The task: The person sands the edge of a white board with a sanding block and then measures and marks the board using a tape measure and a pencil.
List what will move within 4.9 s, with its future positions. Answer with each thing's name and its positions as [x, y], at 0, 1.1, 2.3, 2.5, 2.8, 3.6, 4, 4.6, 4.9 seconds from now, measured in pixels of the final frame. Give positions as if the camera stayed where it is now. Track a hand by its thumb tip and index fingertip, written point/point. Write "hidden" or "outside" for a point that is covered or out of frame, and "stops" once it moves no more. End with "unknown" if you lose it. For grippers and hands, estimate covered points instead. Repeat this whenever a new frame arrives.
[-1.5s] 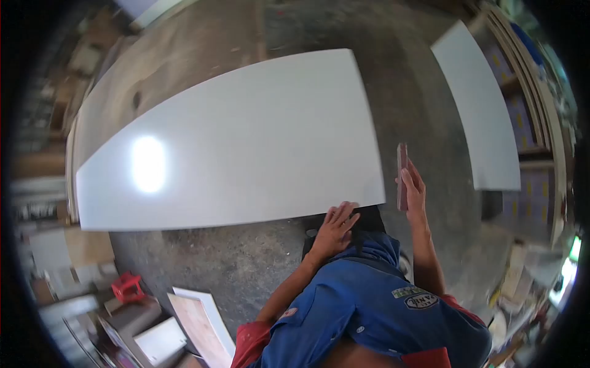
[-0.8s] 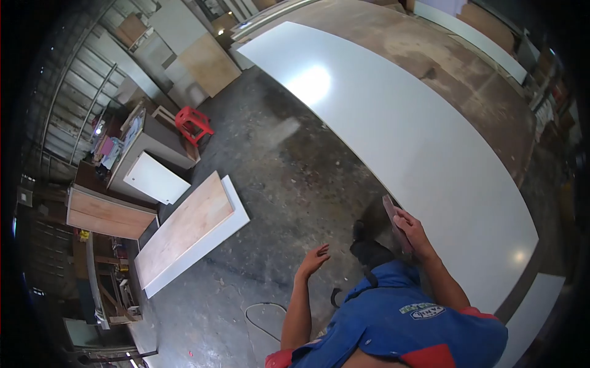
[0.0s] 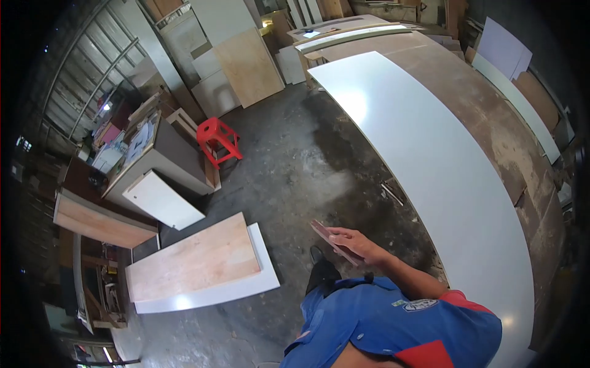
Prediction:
long white board: [433, 156] [433, 156] [393, 104] [363, 76] [341, 58] [327, 36] stops
wooden sanding block: [336, 242] [299, 78] [313, 52] [303, 39] [293, 38] [275, 35] [268, 39] [299, 36] [317, 35]
left hand: [311, 316]/[313, 320] [296, 72]/[301, 77] [319, 48]/[317, 53] [307, 36]/[303, 38] [298, 34]/[297, 37] [276, 31]/[281, 36] [267, 35]/[273, 40] [301, 31]/[304, 38] [320, 32]/[324, 33]
right hand: [331, 238]/[324, 231] [311, 73]/[305, 81] [339, 86]/[343, 92] [322, 66]/[323, 74] [306, 55]/[307, 63] [321, 28]/[327, 29] [326, 31]/[329, 32] [330, 41]/[336, 39] [331, 43]/[338, 42]

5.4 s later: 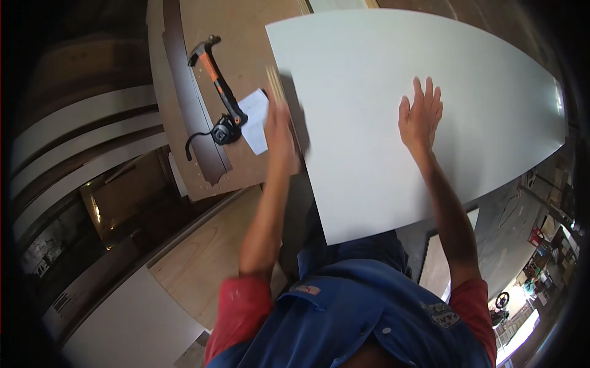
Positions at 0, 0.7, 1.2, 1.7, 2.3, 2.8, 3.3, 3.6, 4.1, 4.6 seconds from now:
wooden sanding block: [281, 112] [312, 204] [320, 227] [270, 79] [287, 101] [315, 252] [312, 201] [279, 77] [271, 57] [279, 108]
left hand: [277, 95]/[273, 85] [312, 203]/[302, 181] [326, 227]/[308, 213] [286, 76]/[267, 62] [302, 104]/[284, 87] [322, 250]/[310, 234] [314, 202]/[301, 183] [281, 77]/[267, 64] [268, 51]/[260, 43] [265, 97]/[283, 90]

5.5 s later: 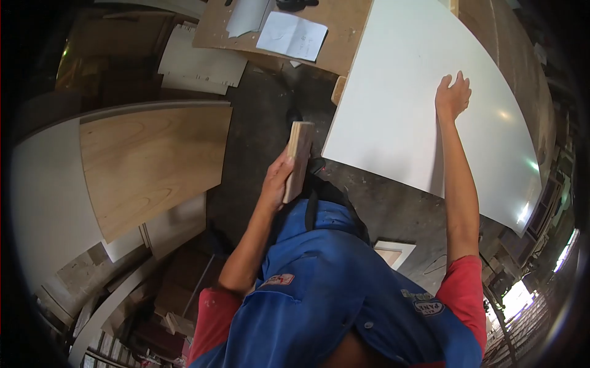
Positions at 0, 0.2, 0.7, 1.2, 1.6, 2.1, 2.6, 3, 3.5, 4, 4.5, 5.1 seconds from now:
wooden sanding block: [298, 161] [333, 113] outside [337, 58] [275, 176] [354, 81] outside [352, 41] [302, 78] outside outside outside
left hand: [297, 155]/[306, 146] [339, 111]/[334, 89] outside [360, 49]/[349, 35] [289, 181]/[285, 157] [372, 102]/[373, 74] outside [368, 32]/[360, 20] [321, 74]/[309, 54] outside [404, 30]/[420, 20] [383, 114]/[404, 96]
right hand: [447, 74]/[460, 70] [447, 75]/[461, 70] [447, 78]/[462, 73] [451, 77]/[464, 74] [448, 91]/[460, 83] [431, 130]/[442, 120] [431, 127]/[440, 116] [431, 125]/[439, 114] [420, 133]/[434, 122] [414, 140]/[429, 126] stops

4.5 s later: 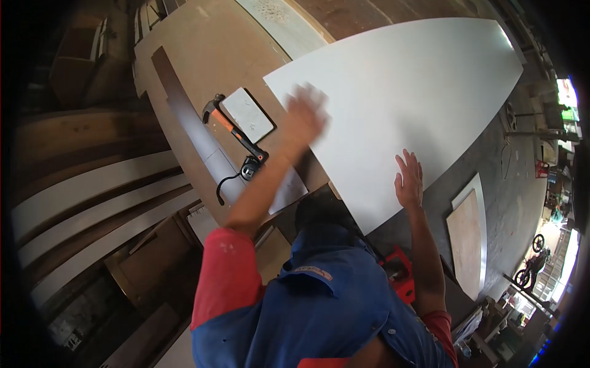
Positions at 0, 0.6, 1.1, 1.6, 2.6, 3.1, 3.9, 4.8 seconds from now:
long white board: [415, 97] [415, 97] [415, 97] [415, 97] [415, 97] [415, 97] [463, 63] [466, 67]
left hand: [324, 115]/[323, 94] [368, 187]/[369, 166] [373, 258]/[365, 246] [451, 196]/[453, 190] [483, 87]/[476, 76] [473, 83]/[466, 75] [487, 113]/[478, 110] [480, 118]/[479, 119]
right hand: [399, 172]/[398, 154] [397, 174]/[400, 157] [386, 240]/[386, 234] [426, 211]/[425, 210] [475, 172]/[474, 173] [510, 96]/[501, 96] [516, 75]/[508, 70] [507, 79]/[499, 76]

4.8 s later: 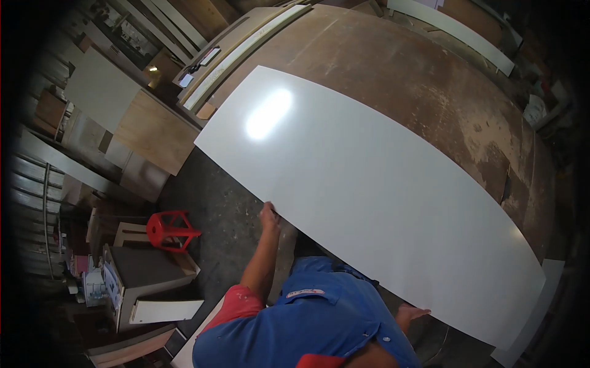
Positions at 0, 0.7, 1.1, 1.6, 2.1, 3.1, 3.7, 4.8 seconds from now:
long white board: [369, 198] [326, 165] [324, 160] [319, 155] [321, 151] [337, 156] [406, 207] [406, 207]
left hand: [267, 198]/[270, 201] [219, 157]/[227, 156] [226, 153]/[230, 155] [220, 147]/[223, 150] [223, 147]/[226, 150] [224, 138]/[229, 145] [278, 148]/[274, 139] [368, 198]/[365, 182]
right hand: [432, 309]/[430, 297] [403, 288]/[393, 275] [411, 284]/[406, 270] [406, 287]/[402, 279] [411, 286]/[407, 280] [391, 268]/[389, 254] [385, 262]/[375, 261] [391, 336]/[386, 335]

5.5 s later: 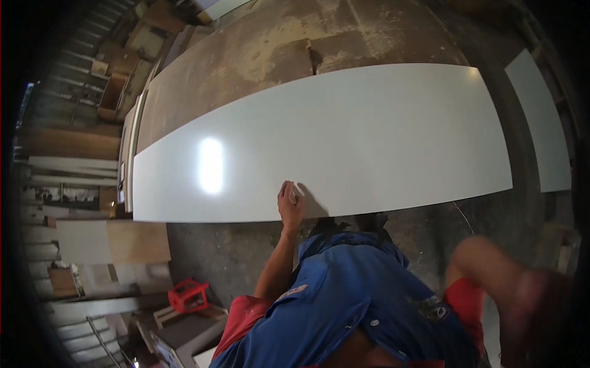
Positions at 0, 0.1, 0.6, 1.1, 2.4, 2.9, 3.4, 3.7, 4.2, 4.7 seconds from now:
dark pencil: hidden hidden hidden hidden hidden [135, 253] [123, 213] [126, 204] [131, 231] hidden
left hand: [295, 196]/[290, 182] [291, 215]/[283, 202] [304, 279]/[304, 273] [305, 278]/[306, 272] unknown

